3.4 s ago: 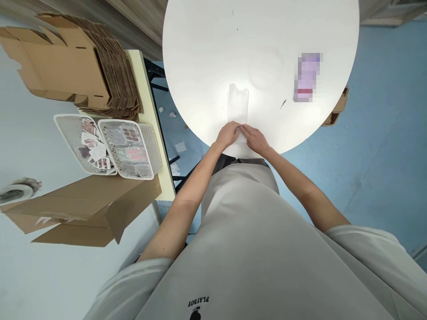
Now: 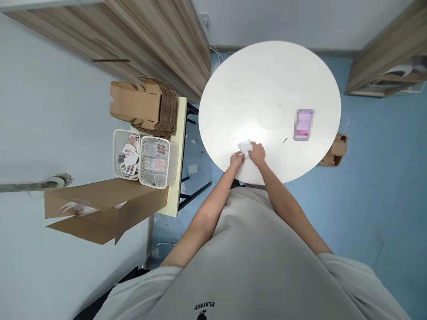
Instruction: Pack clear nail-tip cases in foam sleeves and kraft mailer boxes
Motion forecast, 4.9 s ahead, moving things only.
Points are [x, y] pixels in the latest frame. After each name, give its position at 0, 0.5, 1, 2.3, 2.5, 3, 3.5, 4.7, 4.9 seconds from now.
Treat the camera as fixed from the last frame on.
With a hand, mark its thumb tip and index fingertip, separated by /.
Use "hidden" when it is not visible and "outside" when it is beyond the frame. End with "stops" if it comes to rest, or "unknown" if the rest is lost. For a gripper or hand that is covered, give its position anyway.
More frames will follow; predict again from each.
white foam sleeve packet: [245, 148] [232, 140] [216, 124] stops
kraft mailer box: [136, 103] [136, 103] [136, 103] [133, 104] [130, 104] [159, 56] [259, 140] [255, 146] [255, 145]
left hand: [245, 154]/[243, 152] [226, 145]/[226, 141] [209, 129]/[211, 124] [154, 116]/[157, 114] [148, 113]/[151, 116] [157, 108]/[163, 85] [243, 160]/[253, 159] [239, 156]/[243, 152] [238, 153]/[233, 138]
right hand: [250, 151]/[251, 143] [235, 142]/[236, 137] [218, 125]/[221, 121] [194, 120]/[194, 123] [193, 121]/[194, 124] [211, 117]/[216, 116] [274, 157]/[271, 161] [249, 167]/[264, 145] [251, 163]/[264, 144]

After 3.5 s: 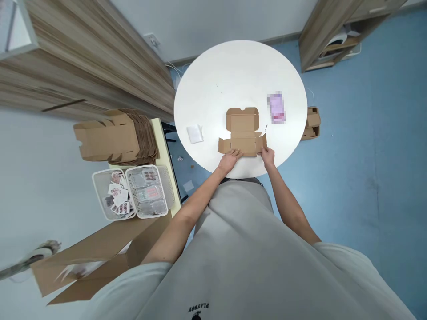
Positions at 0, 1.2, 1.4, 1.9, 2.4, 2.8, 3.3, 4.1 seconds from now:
left hand: [234, 158]/[244, 154] [229, 156]/[232, 151] [227, 153]/[218, 141] [230, 154]/[227, 149] [227, 155]/[228, 154] stops
right hand: [262, 146]/[260, 150] [242, 163]/[249, 138] [242, 159]/[248, 136] [243, 161]/[248, 138] [242, 162]/[248, 138] [241, 160]/[248, 139] [261, 150]/[267, 143] [262, 153]/[260, 153]

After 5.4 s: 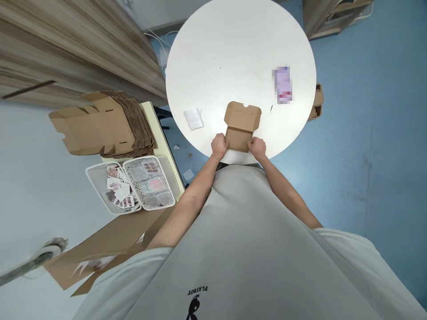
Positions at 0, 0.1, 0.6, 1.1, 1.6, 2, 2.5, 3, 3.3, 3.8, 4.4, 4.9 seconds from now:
white foam sleeve packet: [193, 118] [193, 118] [192, 117] [200, 116] [239, 136] [237, 138] [238, 141] [238, 141] [238, 141] hidden hidden hidden
kraft mailer box: [241, 128] [241, 128] [241, 127] [241, 127] [241, 127] [241, 127] [242, 127] [242, 128] [240, 137] [240, 150] [238, 144] [237, 140]
left hand: [224, 141]/[226, 140] [224, 140]/[226, 139] [202, 119]/[193, 118] [200, 118]/[196, 110] [238, 140]/[238, 131] [233, 137]/[234, 135] [232, 127]/[229, 123] [231, 120]/[227, 111] [227, 132]/[228, 123] [225, 154]/[228, 142] [227, 154]/[228, 139] [225, 139]/[227, 137]
right hand: [252, 142]/[251, 145] [251, 143]/[250, 146] [252, 139]/[254, 147] [259, 145]/[258, 149] [242, 139]/[244, 136] [242, 138]/[242, 138] [246, 128]/[250, 132] [251, 126]/[255, 122] [251, 140]/[252, 134] [252, 158]/[250, 144] [247, 157]/[249, 139] [249, 138]/[249, 137]

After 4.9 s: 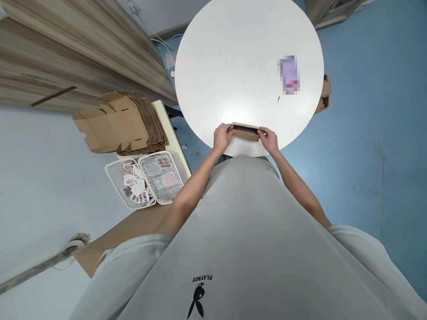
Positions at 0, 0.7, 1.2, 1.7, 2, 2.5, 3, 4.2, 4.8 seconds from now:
kraft mailer box: [246, 132] [246, 127] [245, 129] [245, 132] [244, 134] [244, 136] [244, 137] [241, 139] [235, 141]
left hand: [233, 131]/[234, 129] [234, 120]/[235, 118] [231, 124]/[234, 121] [230, 131]/[234, 124] [228, 134]/[233, 127] [228, 137]/[233, 130] [228, 138]/[232, 131] [229, 135]/[227, 128] [227, 134]/[223, 127]
right hand: [257, 129]/[257, 129] [258, 126]/[258, 125] [255, 131]/[256, 132] [257, 134]/[257, 129] [258, 138]/[256, 131] [260, 141]/[257, 134] [259, 143]/[258, 136] [254, 141]/[258, 137] [253, 141]/[252, 136]

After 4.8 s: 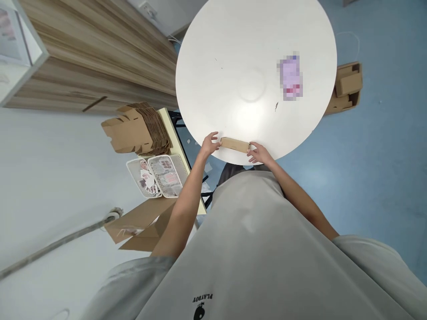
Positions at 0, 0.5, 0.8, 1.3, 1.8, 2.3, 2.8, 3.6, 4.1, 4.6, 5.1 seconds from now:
kraft mailer box: [235, 145] [252, 135] [283, 125] [310, 132] [345, 108] [358, 81] stops
right hand: [245, 151]/[248, 144] [268, 143]/[270, 139] [313, 148]/[315, 137] [364, 152]/[358, 148] [421, 102]/[418, 110] [407, 109]/[406, 109] [370, 116]/[371, 116] [253, 167]/[254, 161] [192, 171]/[197, 167] [174, 182]/[171, 176] [175, 180]/[168, 176]

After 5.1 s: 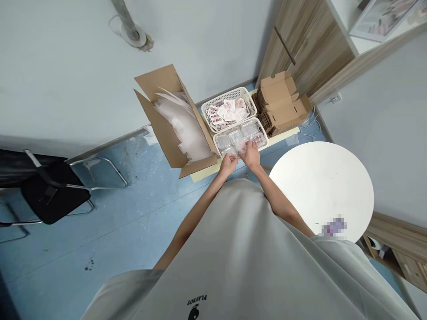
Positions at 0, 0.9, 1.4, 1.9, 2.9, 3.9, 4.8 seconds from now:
clear nail-tip case with pink tips: [242, 148] [253, 166] [268, 197] [287, 209] [291, 213] [297, 221] [301, 221]
left hand: [236, 159]/[236, 156] [252, 157]/[250, 157] [274, 189]/[271, 192] [295, 206]/[298, 207] [300, 227]/[298, 210] [305, 233]/[305, 214] [307, 228]/[304, 216]
right hand: [240, 153]/[244, 144] [259, 167]/[261, 160] [271, 202]/[270, 199] [285, 217]/[288, 212] [296, 229]/[297, 217] [338, 234]/[316, 225] [338, 237]/[318, 231]

